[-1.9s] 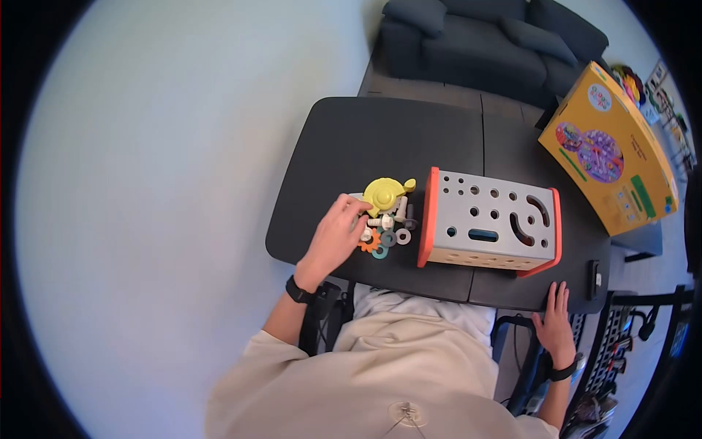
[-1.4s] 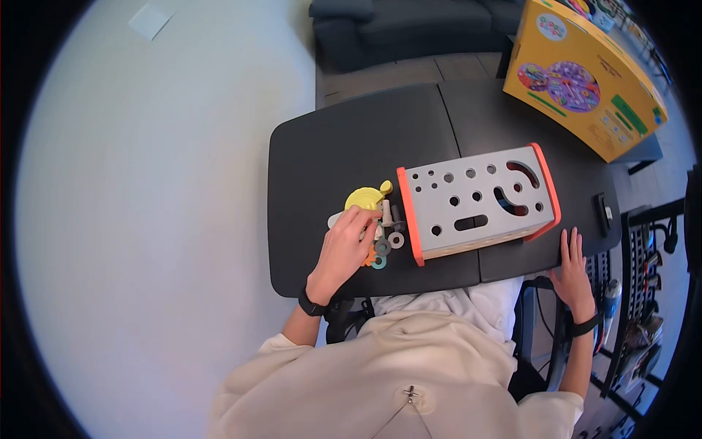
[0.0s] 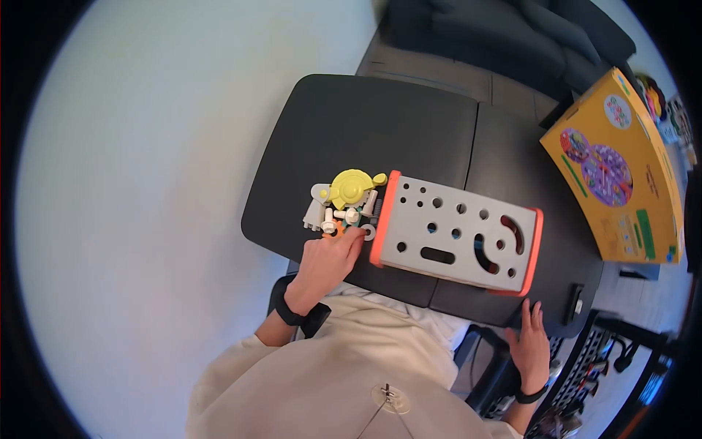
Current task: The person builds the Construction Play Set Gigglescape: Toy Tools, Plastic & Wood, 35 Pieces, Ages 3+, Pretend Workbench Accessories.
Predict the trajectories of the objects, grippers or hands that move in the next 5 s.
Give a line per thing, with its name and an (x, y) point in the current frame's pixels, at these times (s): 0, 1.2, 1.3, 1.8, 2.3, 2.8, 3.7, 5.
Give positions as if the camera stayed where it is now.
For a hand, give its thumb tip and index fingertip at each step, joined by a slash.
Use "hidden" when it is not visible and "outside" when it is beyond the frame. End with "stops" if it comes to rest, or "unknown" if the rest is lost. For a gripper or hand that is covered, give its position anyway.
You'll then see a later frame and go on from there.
white toy bolt: (350, 215) (350, 215) (350, 215) (355, 215) (346, 223) (375, 284) (403, 297) (410, 303)
white toy nut: (369, 232) (369, 232) (369, 232) (369, 232) (369, 232) (369, 232) (369, 232) (378, 304)
left hand: (359, 237)/(359, 232) (329, 231)/(327, 219) (332, 229)/(331, 217) (352, 220)/(350, 203) (344, 229)/(341, 217) (368, 305)/(367, 295) (378, 307)/(382, 294) (380, 308)/(379, 295)
right hand: (512, 330)/(531, 297) (490, 318)/(507, 287) (487, 315)/(506, 283) (487, 310)/(507, 279) (487, 309)/(507, 282) (410, 330)/(418, 304) (400, 321)/(402, 307) (412, 320)/(410, 302)

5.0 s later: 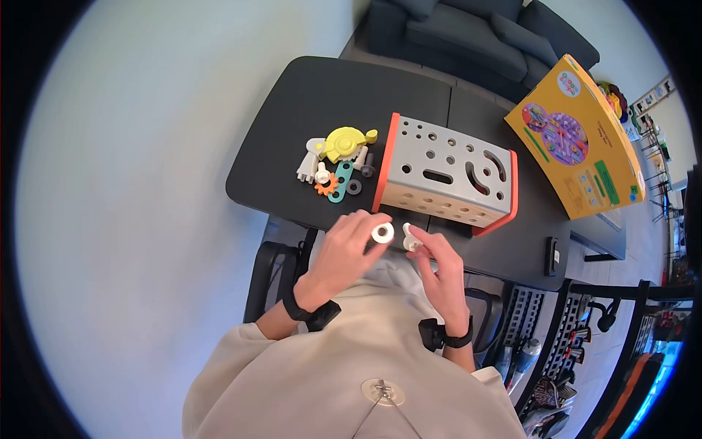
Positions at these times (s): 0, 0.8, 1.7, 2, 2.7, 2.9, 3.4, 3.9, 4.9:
wooden toy workbench with red ends: (448, 173) (448, 173) (448, 173) (448, 173) (448, 173) (448, 173) (448, 173) (449, 170) (473, 179)
white toy bolt: (410, 237) hidden (345, 154) (373, 131) (372, 134) (373, 133) (386, 134) (391, 132) (411, 150)
white toy nut: (383, 233) (426, 237) (504, 240) (507, 232) (473, 242) (468, 245) (469, 243) (468, 238) (514, 231)
left hand: (385, 237)/(387, 216) (411, 242)/(428, 215) (340, 152)/(337, 139) (368, 125)/(363, 123) (366, 129)/(360, 128) (368, 129)/(360, 129) (383, 141)/(382, 132) (387, 145)/(391, 133) (410, 177)/(411, 150)
right hand: (418, 247)/(415, 226) (417, 238)/(412, 221) (505, 234)/(502, 226) (507, 227)/(502, 224) (473, 237)/(471, 237) (468, 239)/(467, 239) (467, 237)/(466, 238) (469, 232)/(469, 233) (518, 226)/(513, 224)

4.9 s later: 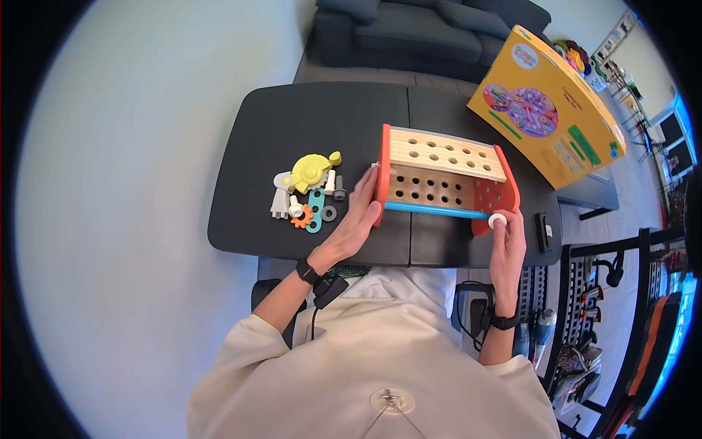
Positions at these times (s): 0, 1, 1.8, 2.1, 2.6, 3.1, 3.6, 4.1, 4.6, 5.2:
white toy bolt: (375, 167) (382, 170) (385, 183) (375, 183) (372, 189) (366, 192) stops
white toy nut: (497, 222) (411, 196) (397, 185) hidden hidden hidden hidden hidden hidden hidden
left hand: (379, 196)/(376, 166) (384, 216)/(375, 164) (392, 228)/(367, 175) (368, 191)/(363, 167) (364, 181)/(367, 179) (358, 186)/(360, 189) (353, 188)/(351, 183) (356, 188)/(358, 197) (357, 189)/(355, 195) (360, 189)/(361, 196)
right hand: (500, 216)/(495, 215) (412, 193)/(415, 184) (394, 188)/(399, 185) (396, 185)/(398, 180) (393, 190)/(397, 187) (388, 193)/(391, 190) (384, 196)/(389, 199) stops

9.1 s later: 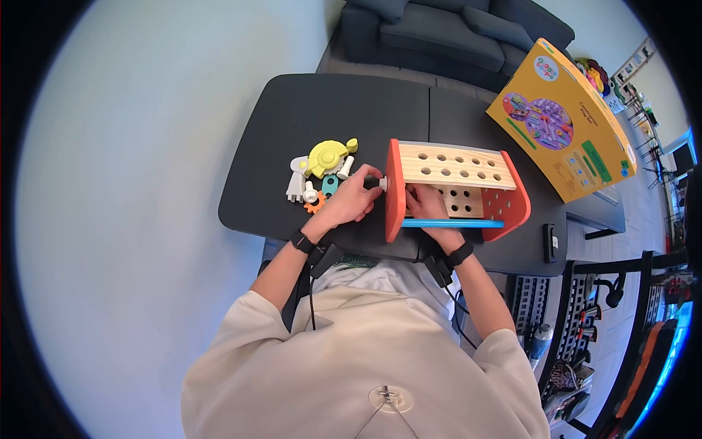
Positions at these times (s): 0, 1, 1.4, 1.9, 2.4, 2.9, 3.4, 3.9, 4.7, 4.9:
wooden toy workbench with red ends: (454, 189) (454, 189) (454, 189) (454, 189) (454, 189) (454, 189) (455, 191) (456, 175) stops
white toy bolt: (383, 183) (384, 183) (384, 183) (384, 182) (384, 182) (384, 183) (385, 162) (386, 141) stops
left hand: (382, 182)/(380, 180) (382, 180)/(379, 183) (382, 179)/(380, 183) (380, 183)/(378, 182) (380, 185)/(380, 179) (381, 176)/(382, 166) (411, 196)/(403, 165) (392, 222)/(387, 186) (351, 183)/(360, 173) (360, 184)/(360, 174)
right hand: (399, 185)/(405, 190) (400, 185)/(404, 188) (399, 185)/(404, 188) (399, 185)/(404, 189) (401, 187)/(405, 187) (490, 251)/(489, 252) (528, 193)/(507, 186) (505, 206)/(504, 197) (496, 255)/(502, 234) (485, 261)/(490, 245)

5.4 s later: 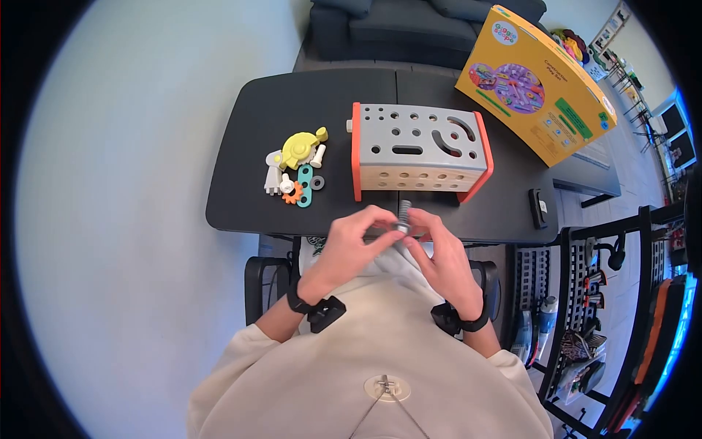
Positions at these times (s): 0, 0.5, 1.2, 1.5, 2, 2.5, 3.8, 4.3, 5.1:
wooden toy workbench with red ends: (419, 150) (419, 150) (419, 150) (419, 149) (400, 139) (408, 146) (429, 151) stops
white toy bolt: (350, 126) (350, 126) (350, 126) (350, 126) (378, 80) (384, 73) (422, 69) stops
dark gray toy bolt: (404, 217) (444, 190) (441, 179) (441, 177) (456, 179) hidden (440, 160) (445, 160) (452, 162)
dark gray toy nut: (317, 182) (317, 182) (317, 182) (317, 182) (317, 182) (317, 182) (338, 168) (378, 165) (437, 162)
left hand: (398, 233)/(393, 218) (375, 213)/(383, 204) (364, 207)/(346, 173) (366, 196)/(350, 165) (413, 172)/(415, 141) (462, 128)/(455, 104) (341, 175)/(338, 157) (406, 162)/(414, 152) (432, 165)/(432, 147)
right hand: (404, 238)/(410, 213) (448, 204)/(450, 191) (453, 183)/(476, 149) (448, 182)/(475, 148) (465, 166)/(469, 149) (432, 180)/(458, 144) (449, 171)/(455, 155) stops

